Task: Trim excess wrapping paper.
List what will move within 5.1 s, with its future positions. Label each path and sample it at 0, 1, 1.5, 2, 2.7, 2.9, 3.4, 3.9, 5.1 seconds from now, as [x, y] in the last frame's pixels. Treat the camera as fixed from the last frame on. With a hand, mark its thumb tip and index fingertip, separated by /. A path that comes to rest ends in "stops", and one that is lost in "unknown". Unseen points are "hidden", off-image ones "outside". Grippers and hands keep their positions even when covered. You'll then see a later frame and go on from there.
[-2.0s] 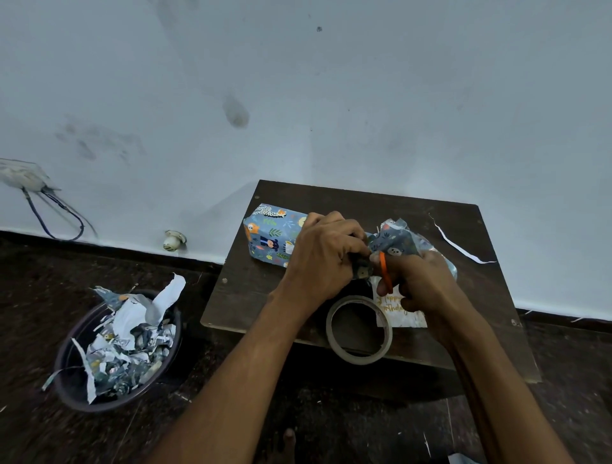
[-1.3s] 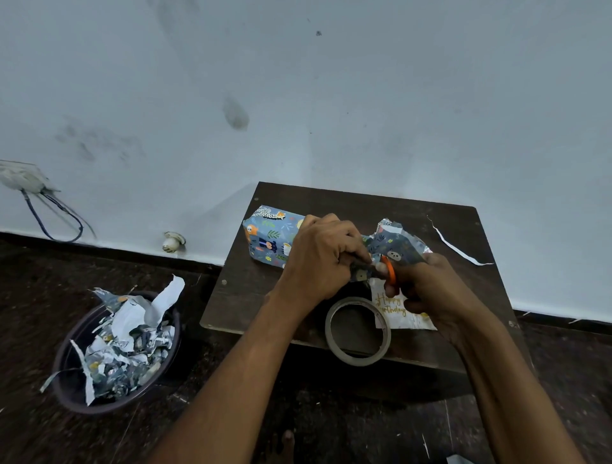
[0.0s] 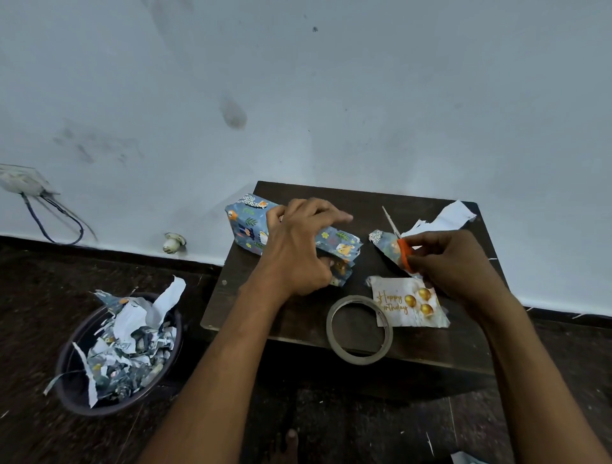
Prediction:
gift box wrapped in blue animal-print paper: [287, 239] [315, 210] [309, 212] [311, 213] [313, 218] stops
orange-handled scissors: [402, 245] [425, 257] stops
blue and white wrapping paper offcut: [421, 232] [446, 253] stops
left hand: [327, 262]/[348, 218] [323, 230]/[319, 183] [305, 197]/[300, 171] [321, 232]/[318, 185] [328, 239]/[323, 185] [320, 232]/[322, 188] [315, 223]/[325, 186] [319, 225]/[315, 173] [305, 205]/[317, 173]
right hand: [409, 259]/[401, 242] [361, 233]/[367, 209] [330, 217]/[349, 183] [335, 211]/[344, 183] [328, 232]/[325, 194] [335, 225]/[319, 205] [333, 234]/[330, 215] [340, 212]/[323, 192] [331, 209]/[353, 164]

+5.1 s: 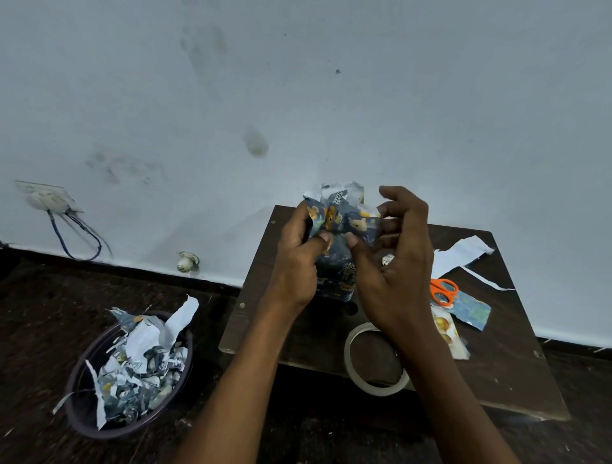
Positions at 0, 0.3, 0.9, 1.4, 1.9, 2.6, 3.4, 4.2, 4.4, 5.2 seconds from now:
gift box wrapped in blue animal-print paper: [338, 245] [346, 240] [346, 244] [351, 244] [362, 246] [363, 249] [350, 246] [354, 249] [365, 244] [375, 253]
left hand: [328, 233]/[340, 203] [336, 227]/[336, 196] [333, 228]/[334, 197] [335, 235]/[347, 191] [354, 244]/[357, 224] [365, 243]/[360, 225] [335, 241]/[326, 195] [352, 243]/[362, 221] [357, 252]/[370, 227] [362, 252]/[375, 225]
right hand: [353, 237]/[377, 197] [358, 233]/[380, 213] [360, 247]/[360, 200] [365, 251]/[372, 236] [359, 258]/[371, 256] [374, 261]/[393, 262] [361, 241]/[371, 223] [358, 242]/[359, 220] [348, 242]/[380, 234] [358, 264]/[373, 243]

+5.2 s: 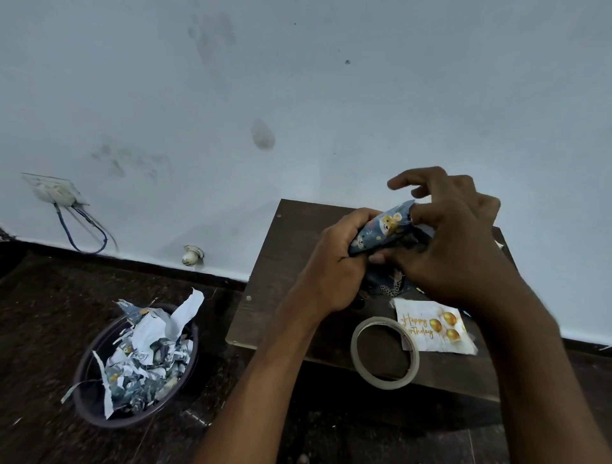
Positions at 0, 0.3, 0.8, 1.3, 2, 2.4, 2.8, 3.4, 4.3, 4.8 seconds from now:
gift box wrapped in blue animal-print paper: [384, 247] [386, 251] [362, 240] [357, 241] [355, 244] [362, 251] [359, 247] [362, 248] [348, 245] [337, 248]
left hand: [371, 246]/[385, 219] [382, 245]/[392, 219] [345, 219]/[357, 206] [348, 222]/[353, 210] [355, 224]/[358, 221] [354, 224]/[356, 214] [357, 223]/[359, 221] [356, 227]/[358, 227] [341, 225]/[342, 229] [328, 223]/[325, 237]
right hand: [367, 257]/[383, 237] [378, 232]/[390, 228] [371, 225]/[408, 210] [367, 224]/[375, 226] [373, 228]/[377, 233] [388, 210]/[407, 252] [384, 229]/[385, 244] [374, 232]/[373, 223] [373, 241]/[370, 232] [346, 248]/[339, 247]

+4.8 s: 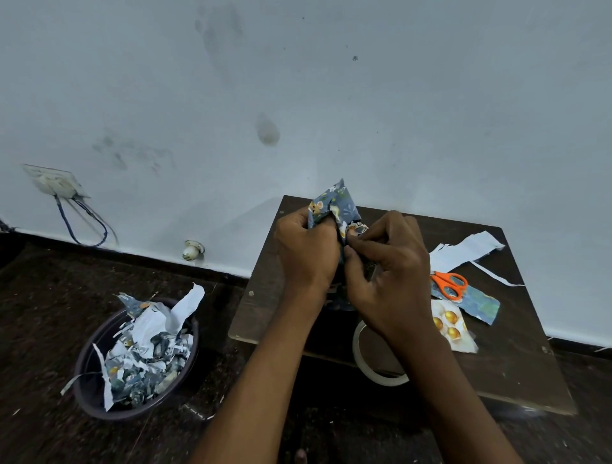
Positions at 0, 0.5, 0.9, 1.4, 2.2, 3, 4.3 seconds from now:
gift box wrapped in blue animal-print paper: [341, 245] [345, 251] [344, 247] [354, 245] [355, 258] [351, 262] [347, 269]
left hand: [333, 219]/[329, 234] [342, 234]/[354, 217] [335, 233]/[349, 209] [336, 234]/[338, 225] [336, 233]/[352, 226] [354, 231]/[361, 223] [339, 239]/[342, 222]
right hand: [351, 245]/[344, 243] [363, 247]/[354, 240] [355, 242]/[344, 229] [361, 238]/[353, 224] [365, 234]/[357, 231] [357, 227]/[369, 203] [367, 235]/[351, 217]

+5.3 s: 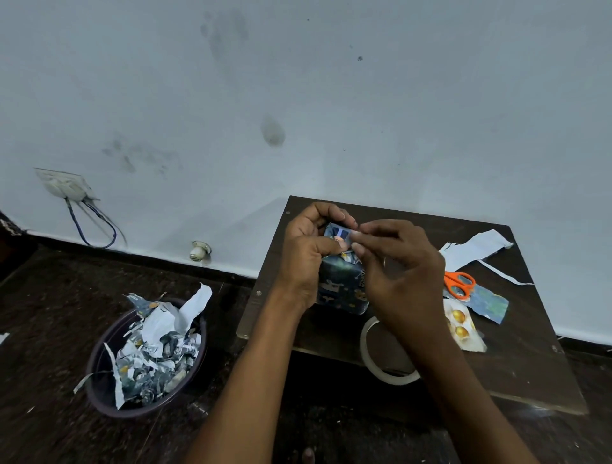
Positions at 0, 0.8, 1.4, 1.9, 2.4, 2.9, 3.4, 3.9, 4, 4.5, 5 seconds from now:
gift box wrapped in blue animal-print paper: [342, 270] [346, 271] [348, 270] [355, 269] [353, 269] [350, 269] [353, 271] [348, 269] [348, 270] [347, 268] [353, 261]
left hand: [345, 248]/[344, 223] [343, 239]/[355, 230] [346, 232]/[359, 228] [359, 237]/[366, 224] [351, 238]/[361, 229] [347, 240]/[359, 232] [348, 244]/[357, 235] [346, 238]/[353, 227] [349, 235]/[353, 226] [335, 238]/[336, 227] [364, 235]/[363, 210]
right hand: [360, 246]/[357, 232] [366, 251]/[352, 247] [365, 248]/[355, 236] [385, 227]/[377, 230] [372, 243]/[363, 234] [380, 251]/[364, 236] [381, 247]/[367, 233] [372, 258]/[348, 245] [369, 265]/[351, 252] [356, 263]/[356, 242] [379, 235]/[370, 225]

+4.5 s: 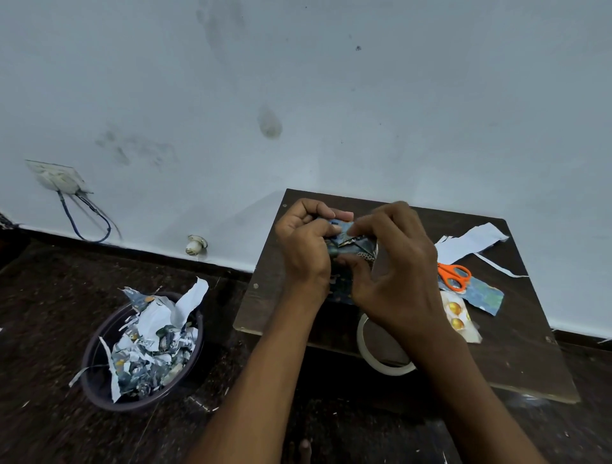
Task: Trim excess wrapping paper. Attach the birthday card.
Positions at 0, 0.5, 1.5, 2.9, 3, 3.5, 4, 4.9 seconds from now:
gift box wrapped in blue animal-print paper: [344, 260] [351, 254] [336, 243] [354, 242] [355, 243] [345, 242] [333, 255] [370, 349]
roll of clear tape: [387, 344] [387, 344] [387, 344] [387, 344] [387, 344] [387, 344] [387, 336] [419, 270]
left hand: [333, 231]/[334, 219] [361, 228]/[360, 202] [305, 190]/[315, 204] [357, 209]/[333, 208] [357, 209]/[332, 209] [351, 208]/[324, 205] [341, 220]/[313, 216] [390, 326]/[393, 275]
right hand: [354, 255]/[354, 234] [376, 227]/[368, 218] [384, 284]/[396, 252] [352, 294]/[372, 239] [359, 291]/[374, 245] [403, 297]/[402, 282] [368, 366]/[380, 365] [411, 310]/[414, 301]

